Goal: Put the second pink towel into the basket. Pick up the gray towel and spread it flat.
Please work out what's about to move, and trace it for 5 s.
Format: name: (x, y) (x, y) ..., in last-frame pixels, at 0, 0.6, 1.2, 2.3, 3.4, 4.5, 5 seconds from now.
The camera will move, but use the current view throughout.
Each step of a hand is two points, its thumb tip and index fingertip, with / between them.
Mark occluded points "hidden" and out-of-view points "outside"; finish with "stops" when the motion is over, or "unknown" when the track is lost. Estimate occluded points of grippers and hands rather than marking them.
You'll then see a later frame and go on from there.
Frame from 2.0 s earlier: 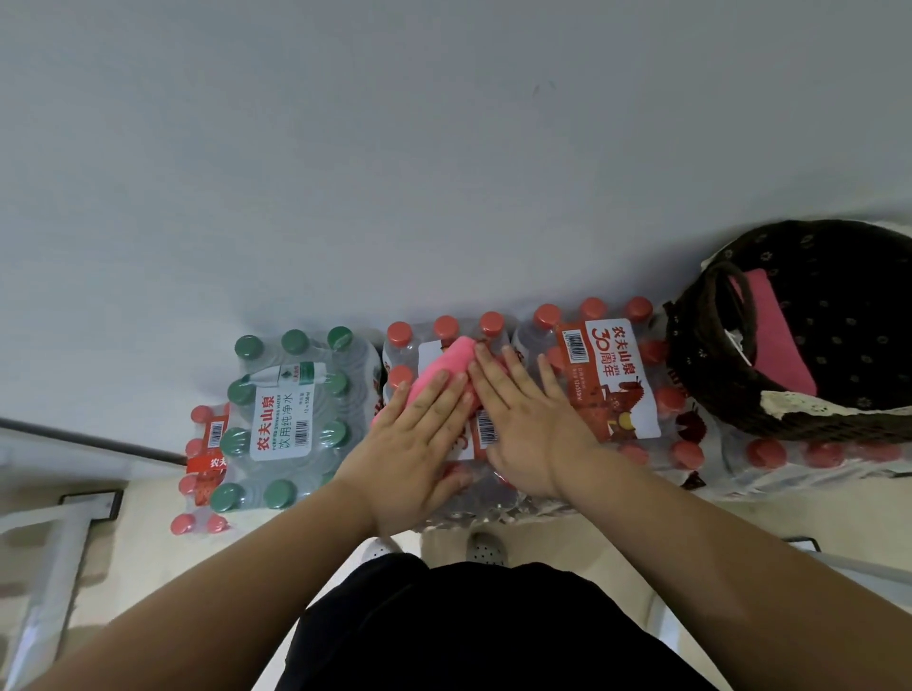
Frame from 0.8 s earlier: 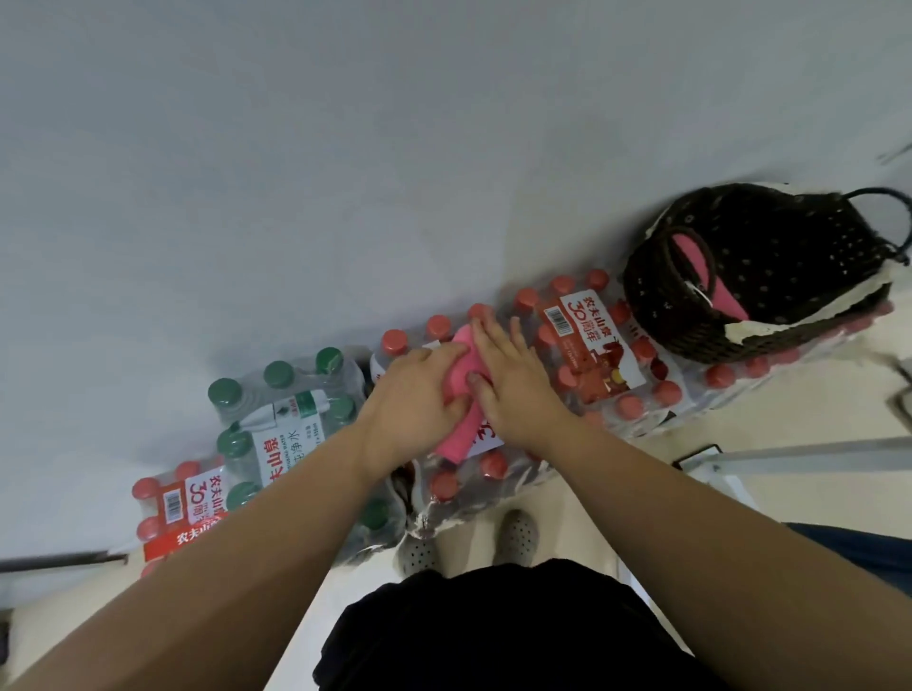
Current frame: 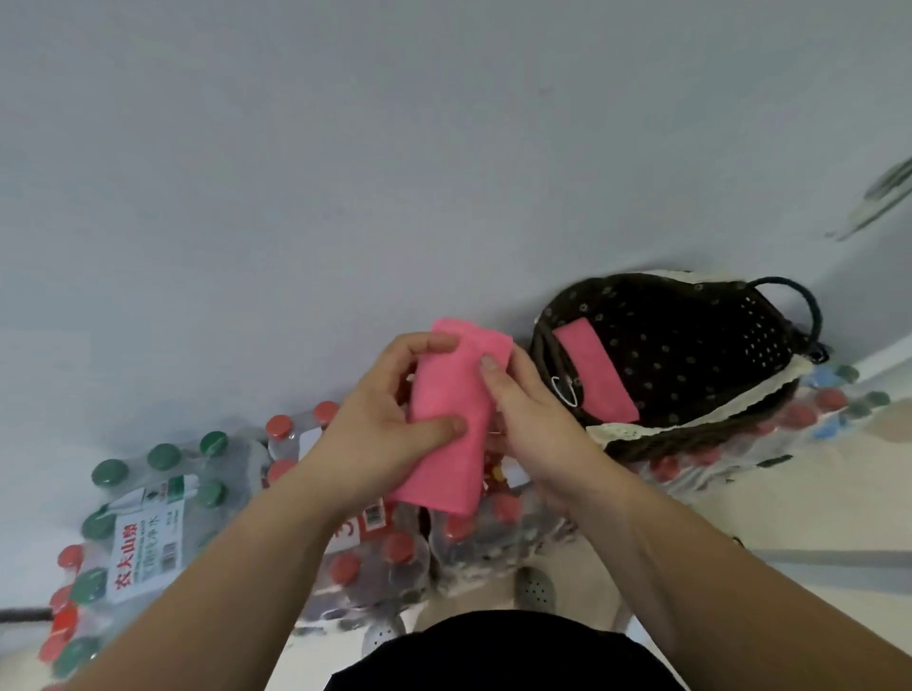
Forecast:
pink towel: (453, 415) (667, 348) (640, 369) (621, 370) (643, 362) stops
left hand: (464, 424)/(456, 345) (633, 374)/(623, 334) (627, 399)/(604, 337) (633, 401)/(588, 333) (747, 589)/(741, 509) outside outside
right hand: (476, 357)/(477, 333) (663, 313)/(667, 299) (628, 350)/(625, 318) (620, 386)/(600, 334) (754, 593)/(803, 513) outside outside

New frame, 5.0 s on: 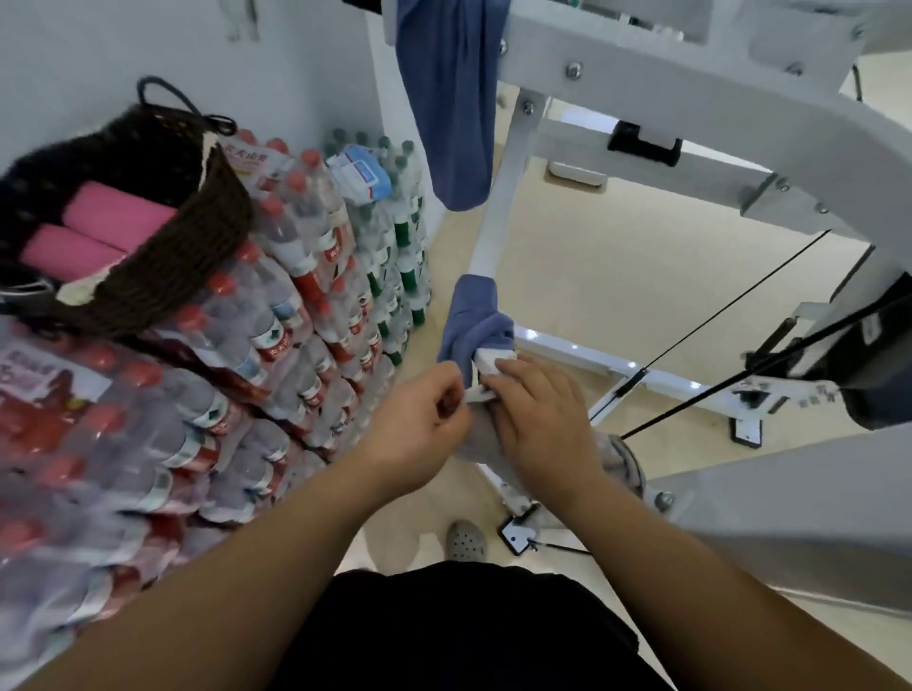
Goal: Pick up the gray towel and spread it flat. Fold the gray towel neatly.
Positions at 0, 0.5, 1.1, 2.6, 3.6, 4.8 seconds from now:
gray towel: (499, 435) (258, 564) outside outside outside outside
left hand: (463, 405)/(449, 412) (100, 637)/(76, 655) outside outside outside outside
right hand: (492, 398)/(492, 382) (233, 520)/(231, 508) outside outside outside outside

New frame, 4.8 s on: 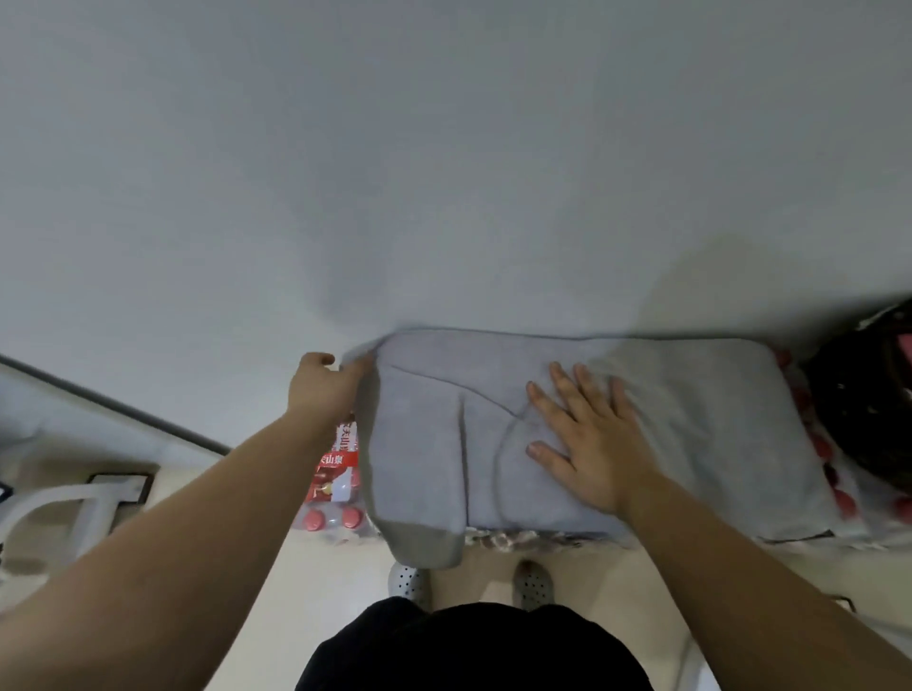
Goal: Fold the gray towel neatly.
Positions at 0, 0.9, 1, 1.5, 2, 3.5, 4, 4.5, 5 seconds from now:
gray towel: (556, 435) (533, 435) (535, 436) (541, 437) (526, 449) (657, 426) (668, 433) (679, 430) (671, 423)
left hand: (369, 356)/(341, 363) (387, 418)/(375, 408) (382, 425)/(370, 417) (393, 453)/(373, 428) (337, 491)/(328, 487) (727, 467)/(729, 472) (719, 470)/(721, 479) (703, 469)/(711, 478) (585, 503)/(557, 500)
right hand: (531, 439)/(535, 388) (380, 365)/(383, 367) (398, 366)/(417, 351) (381, 367)/(391, 366) (329, 358)/(323, 348) (694, 324)/(670, 313) (701, 354)/(689, 328) (687, 383)/(700, 334) (543, 404)/(531, 373)

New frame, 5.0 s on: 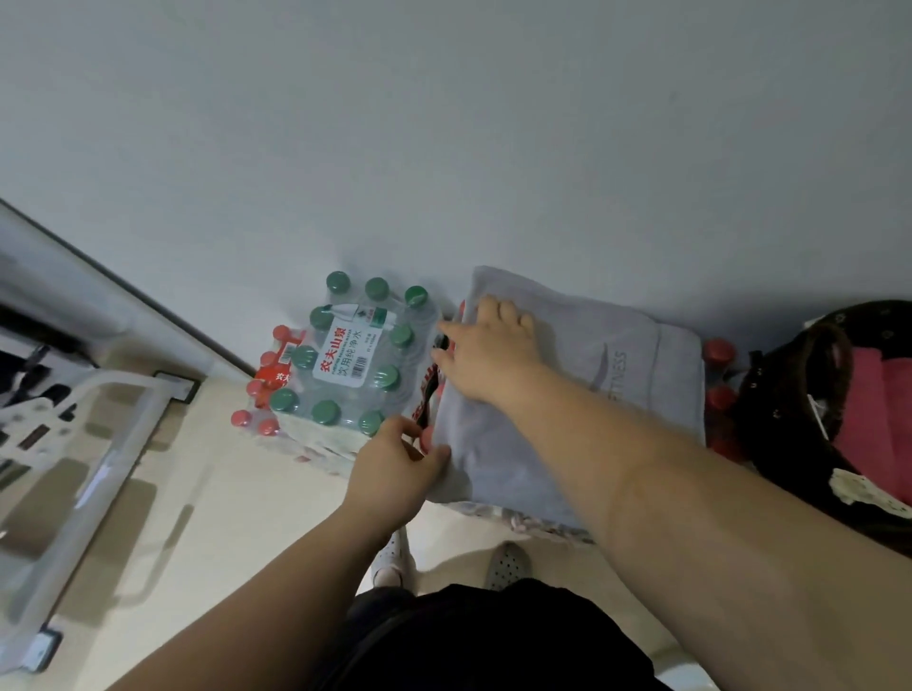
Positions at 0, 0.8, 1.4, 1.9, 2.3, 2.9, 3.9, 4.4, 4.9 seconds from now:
gray towel: (563, 392) (504, 389) (350, 363) (369, 369) (381, 369) (371, 367) (390, 373) stops
left hand: (446, 443)/(424, 434) (374, 452)/(365, 448) (223, 429)/(228, 419) (317, 411)/(309, 391) (414, 437)/(381, 434) (399, 455)/(387, 450) (446, 471)/(449, 472) (458, 464)/(463, 465) (458, 455)/(446, 468)
right hand: (437, 346)/(445, 320) (378, 310)/(418, 272) (223, 323)/(259, 284) (445, 371)/(484, 330) (440, 362)/(479, 320) (406, 331)/(428, 306) (485, 349)/(486, 316) (493, 330)/(499, 290) (446, 360)/(471, 306)

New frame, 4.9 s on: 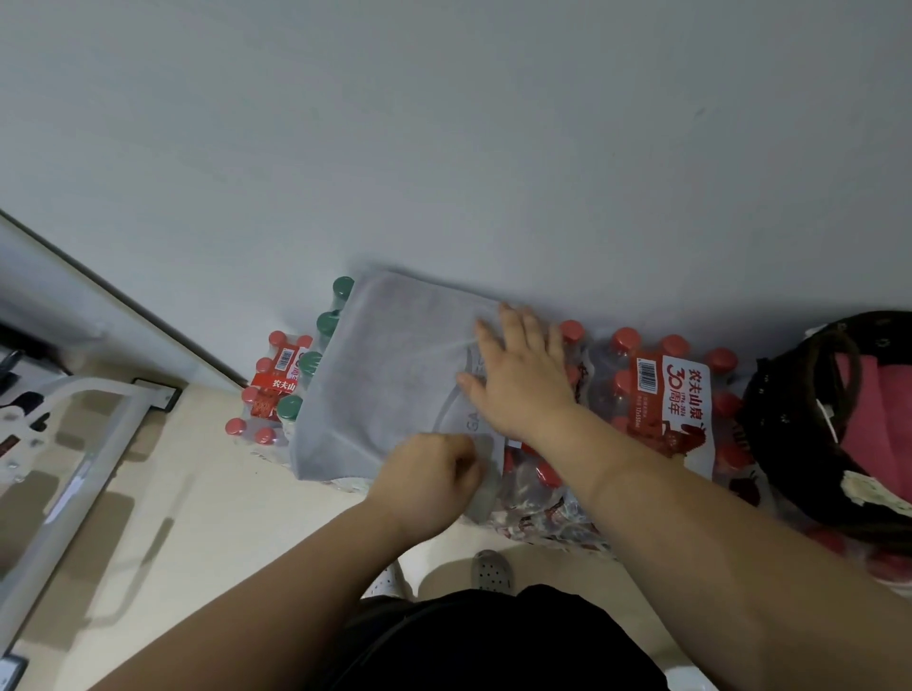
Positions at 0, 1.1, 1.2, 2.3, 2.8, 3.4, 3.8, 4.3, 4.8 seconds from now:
gray towel: (406, 385) (406, 413) (413, 414) (440, 448) (365, 509) outside (379, 662) outside (438, 612)
left hand: (476, 462)/(463, 475) (354, 394)/(358, 362) (357, 361)/(363, 322) (353, 384)/(367, 377) (240, 455)/(238, 448) (354, 670)/(392, 603) (368, 660)/(411, 600) (350, 611)/(351, 594) (331, 555)/(287, 548)
right hand: (461, 367)/(483, 313) (457, 412)/(476, 382) (489, 378)/(500, 361) (545, 391)/(550, 387) (495, 488)/(499, 489) (407, 597)/(398, 607) (440, 636)/(429, 643) outside (581, 669)/(587, 673)

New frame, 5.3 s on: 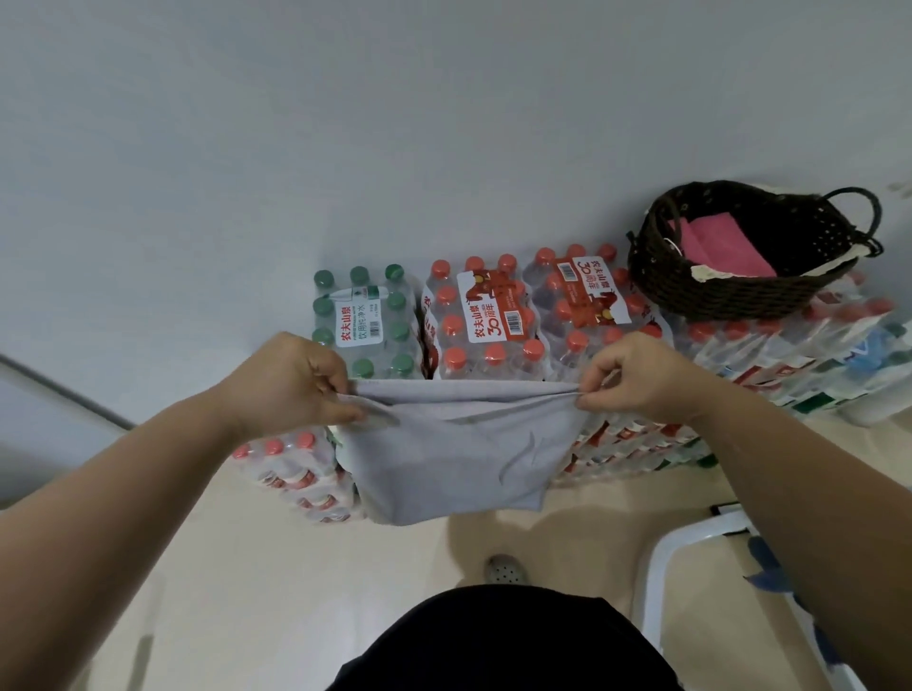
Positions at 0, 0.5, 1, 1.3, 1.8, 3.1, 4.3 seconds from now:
gray towel: (459, 449) (425, 406) (406, 432) (407, 406) (427, 354) (422, 298) (419, 314)
left hand: (361, 419)/(343, 408) (295, 369)/(280, 374) (280, 386)/(283, 358) (293, 359)/(293, 362) (330, 308)/(333, 308) (332, 277)/(336, 278) (402, 302)/(384, 275)
right hand: (578, 403)/(583, 402) (566, 382)/(577, 375) (547, 391)/(537, 368) (521, 364)/(517, 358) (508, 290)/(503, 292) (507, 246)/(507, 251) (425, 298)/(440, 264)

